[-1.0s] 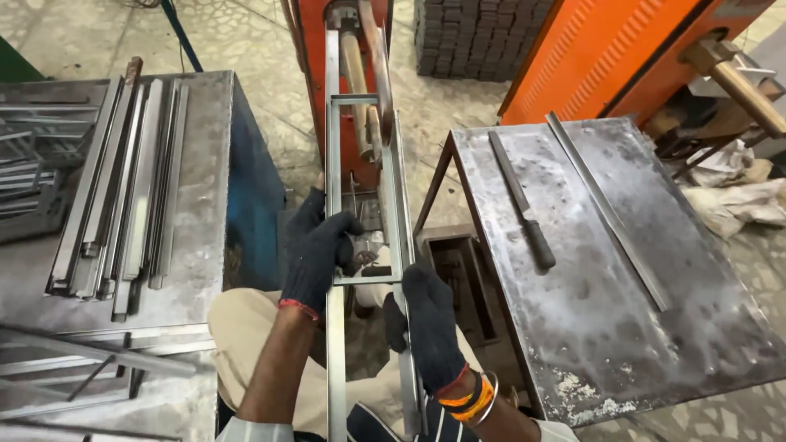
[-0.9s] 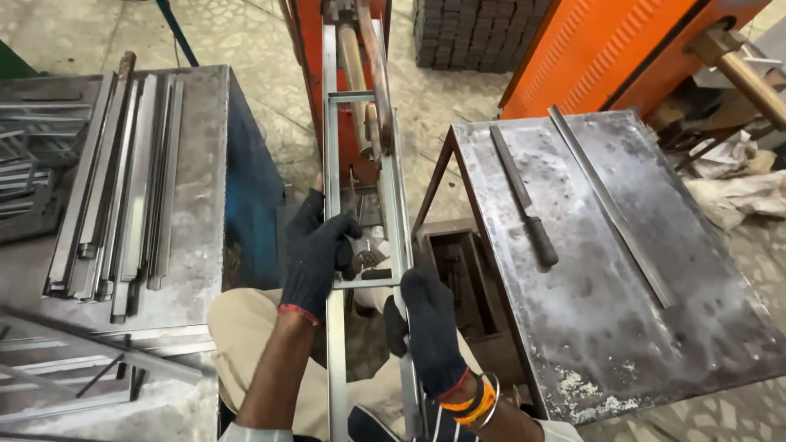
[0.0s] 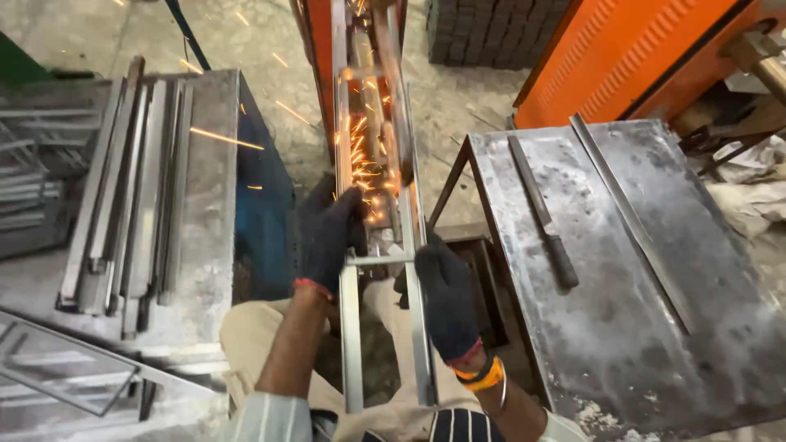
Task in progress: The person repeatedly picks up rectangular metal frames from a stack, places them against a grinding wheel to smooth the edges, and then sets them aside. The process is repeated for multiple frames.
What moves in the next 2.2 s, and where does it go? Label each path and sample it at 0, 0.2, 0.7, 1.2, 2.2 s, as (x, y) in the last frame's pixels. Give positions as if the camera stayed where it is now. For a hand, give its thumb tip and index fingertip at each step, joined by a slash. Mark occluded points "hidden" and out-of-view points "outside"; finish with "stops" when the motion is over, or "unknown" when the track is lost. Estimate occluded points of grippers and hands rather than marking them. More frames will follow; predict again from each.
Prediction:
rectangular metal frame with crossbars: (376, 203) (370, 150) (378, 194) (370, 305) outside
flat metal guide plate with thin rod: (419, 221) (412, 168) (420, 212) (409, 341) (282, 377)
left hand: (352, 187)/(357, 194) (350, 131)/(352, 133) (357, 176)/(360, 170) (347, 303)/(348, 275) outside
right hand: (424, 250)/(410, 236) (411, 181)/(405, 192) (428, 232)/(413, 233) (407, 376)/(408, 345) (294, 378)/(300, 396)

